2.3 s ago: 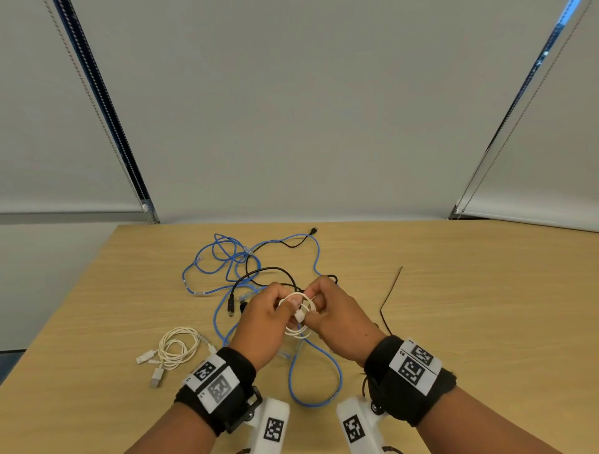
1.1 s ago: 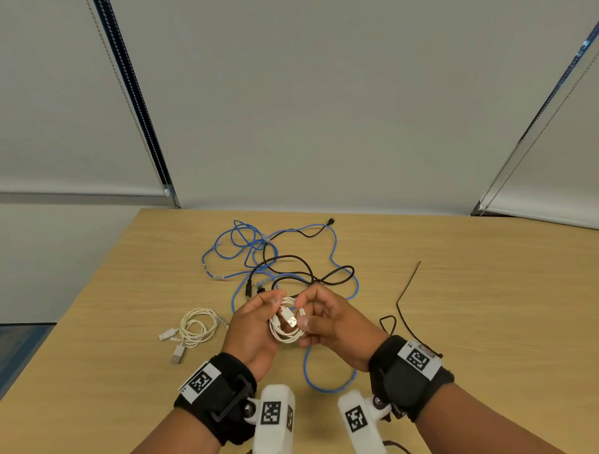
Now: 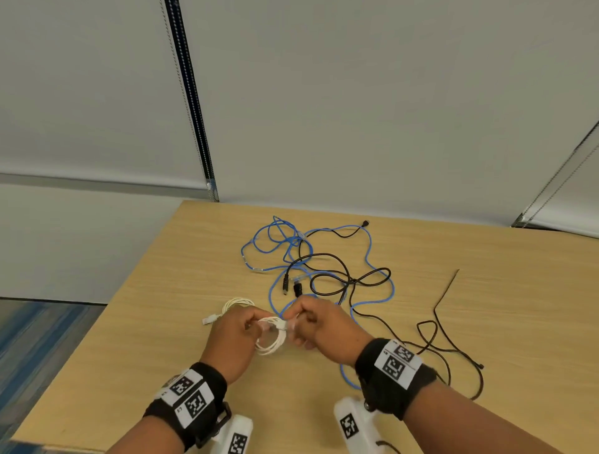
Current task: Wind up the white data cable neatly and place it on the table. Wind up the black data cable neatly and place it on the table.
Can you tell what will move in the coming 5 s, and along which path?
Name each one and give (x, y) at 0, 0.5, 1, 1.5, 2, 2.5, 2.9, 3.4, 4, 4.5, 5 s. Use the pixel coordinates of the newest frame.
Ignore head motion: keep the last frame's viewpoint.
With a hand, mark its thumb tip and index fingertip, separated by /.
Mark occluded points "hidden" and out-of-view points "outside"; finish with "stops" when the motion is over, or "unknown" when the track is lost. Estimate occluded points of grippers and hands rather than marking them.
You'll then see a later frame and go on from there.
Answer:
white data cable: (271, 335) (268, 305) hidden hidden hidden hidden hidden hidden hidden hidden hidden
thick black data cable: (335, 277) (323, 275) (401, 240) (417, 260) (431, 251) (436, 271) (422, 246) (410, 276) (429, 209) (407, 218) (437, 183)
left hand: (264, 324)/(274, 323) (279, 308)/(285, 297) (343, 269)/(349, 275) (377, 237)/(387, 240) (344, 205)/(360, 209) (390, 211)/(403, 219) (336, 186)/(352, 186) (415, 238)/(409, 254) (371, 197)/(377, 204) (305, 171)/(318, 166) (380, 219)/(365, 172)
right hand: (294, 324)/(289, 324) (338, 284)/(334, 290) (424, 211)/(418, 219) (422, 238)/(409, 215) (428, 255)/(435, 276) (461, 213)/(434, 215) (426, 262)/(423, 269) (419, 245)/(421, 233) (458, 232)/(452, 239) (473, 247)/(463, 265) (477, 230)/(469, 240)

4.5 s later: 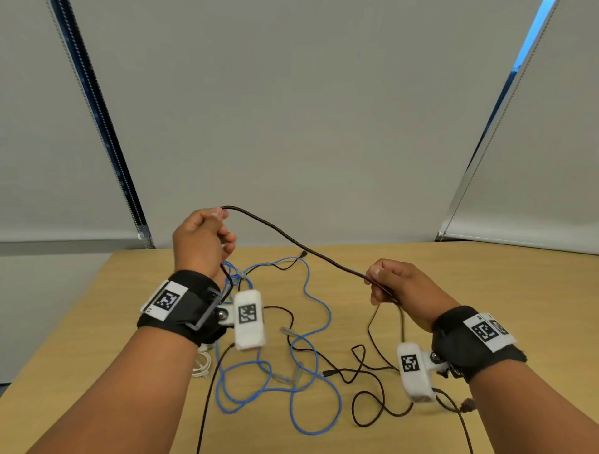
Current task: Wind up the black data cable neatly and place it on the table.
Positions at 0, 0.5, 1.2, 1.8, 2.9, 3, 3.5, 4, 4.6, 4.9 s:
thick black data cable: (309, 251) (329, 218) (323, 245) (321, 273) (340, 246) (343, 239) (336, 261) (304, 267) (305, 272) (309, 268)
left hand: (214, 217)/(225, 212) (290, 253)/(273, 212) (313, 249)/(307, 204) (293, 253)/(296, 251) (283, 261)/(295, 259) (296, 261)/(307, 264) (295, 260)/(302, 263) (259, 232)/(280, 236) (275, 260)/(285, 273) (294, 274)/(297, 298)
right hand: (371, 269)/(367, 286) (366, 255)/(361, 265) (329, 253)/(325, 262) (362, 253)/(358, 244) (388, 249)/(375, 235) (366, 235)/(365, 207) (350, 257)/(351, 267) (318, 292)/(323, 293) (309, 276)/(306, 286) (332, 234)/(326, 237)

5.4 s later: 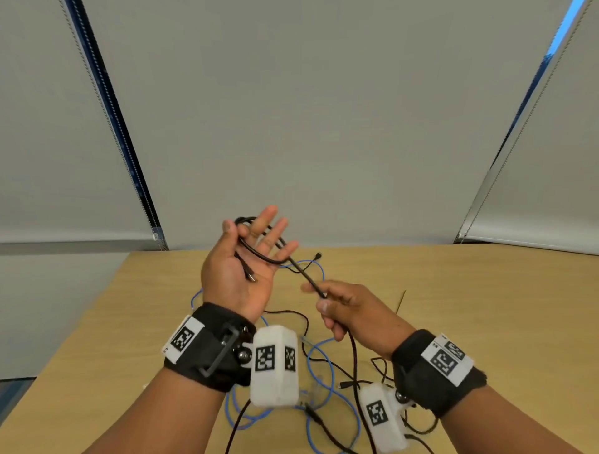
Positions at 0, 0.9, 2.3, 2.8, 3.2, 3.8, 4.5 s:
thick black data cable: (276, 253) (280, 258) (335, 326) (326, 319) (324, 319) (320, 327) (320, 332)
left hand: (232, 217)/(250, 234) (254, 221)/(268, 250) (327, 307)/(336, 315) (323, 298)/(314, 308) (321, 284)/(311, 305) (310, 320)/(313, 314) (313, 302)/(325, 313)
right hand: (318, 301)/(302, 288) (326, 285)/(308, 275) (334, 280)/(331, 294) (331, 279)/(324, 288) (315, 313)/(312, 287) (325, 306)/(316, 299) (328, 319)/(322, 326)

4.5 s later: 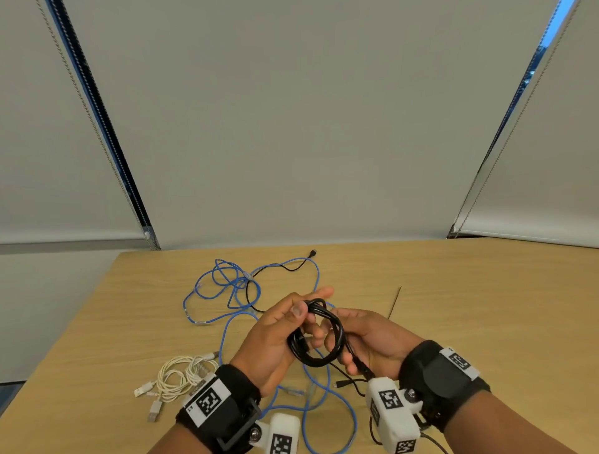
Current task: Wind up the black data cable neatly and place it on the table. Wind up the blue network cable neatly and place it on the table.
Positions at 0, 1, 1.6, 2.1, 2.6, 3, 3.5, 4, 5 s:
thick black data cable: (315, 333) (293, 322) (299, 332) (285, 320) (289, 318) (301, 326) (289, 335) (190, 363) (160, 371)
short blue network cable: (288, 398) (288, 398) (288, 398) (288, 398) (288, 398) (288, 398) (288, 398) (288, 398) (302, 346)
left hand: (307, 304)/(320, 315) (287, 294)/(288, 306) (295, 308)/(285, 313) (269, 290)/(280, 309) (270, 292)/(280, 304) (294, 301)/(301, 315) (283, 327)/(286, 332) (179, 352)/(188, 356) (283, 303)/(292, 310)
right hand: (324, 319)/(317, 327) (302, 319)/(297, 323) (307, 324)/(305, 332) (319, 310)/(312, 316) (312, 313)/(297, 315) (316, 314)/(313, 324) (302, 319)/(313, 327) (261, 351)/(259, 353) (320, 268)/(320, 272)

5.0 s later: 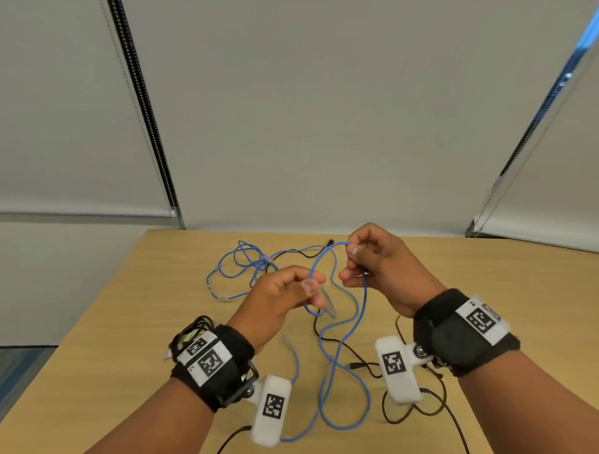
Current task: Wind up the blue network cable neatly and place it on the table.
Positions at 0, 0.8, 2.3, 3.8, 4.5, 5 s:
short blue network cable: (337, 314) (420, 310) (316, 293) (369, 267) (325, 275) (357, 297)
left hand: (314, 278)/(321, 286) (351, 255)/(356, 258) (252, 208)/(266, 210) (333, 269)/(336, 296) (299, 263)/(296, 279) (321, 278)/(330, 309)
right hand: (349, 249)/(350, 252) (369, 249)/(373, 206) (322, 334)/(318, 340) (368, 249)/(374, 255) (338, 294)/(342, 308) (353, 269)/(356, 279)

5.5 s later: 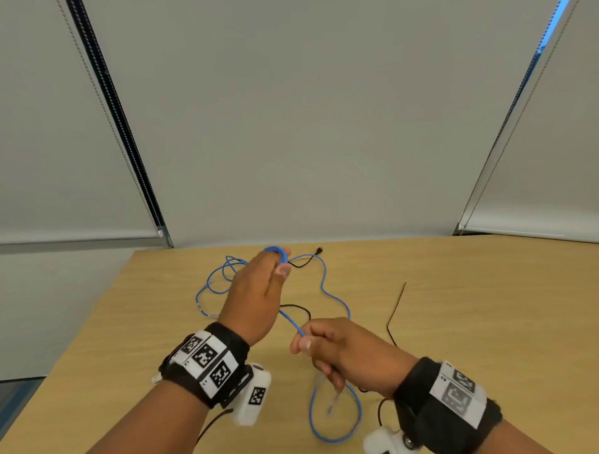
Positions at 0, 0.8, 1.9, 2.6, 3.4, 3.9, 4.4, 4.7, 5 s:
short blue network cable: (285, 286) (330, 326) (299, 320) (301, 318) (306, 319) (256, 336) (194, 351) (206, 350) (206, 350)
long tangled blue network cable: (229, 279) (229, 279) (229, 279) (229, 279) (229, 279) (229, 279) (229, 279) (238, 282) (241, 284)
left hand: (283, 265)/(287, 273) (320, 307)/(325, 324) (291, 305)/(292, 321) (288, 304)/(297, 312) (292, 310)/(285, 324) (251, 329)/(254, 342) (191, 342)/(195, 344) (223, 325)/(225, 317) (302, 367)/(313, 342)
right hand: (300, 338)/(297, 352) (327, 298)/(330, 300) (318, 319)/(319, 331) (332, 299)/(326, 293) (322, 314)/(324, 316) (279, 325)/(292, 328) (256, 353)/(251, 351) (323, 341)/(322, 351) (321, 362)/(325, 364)

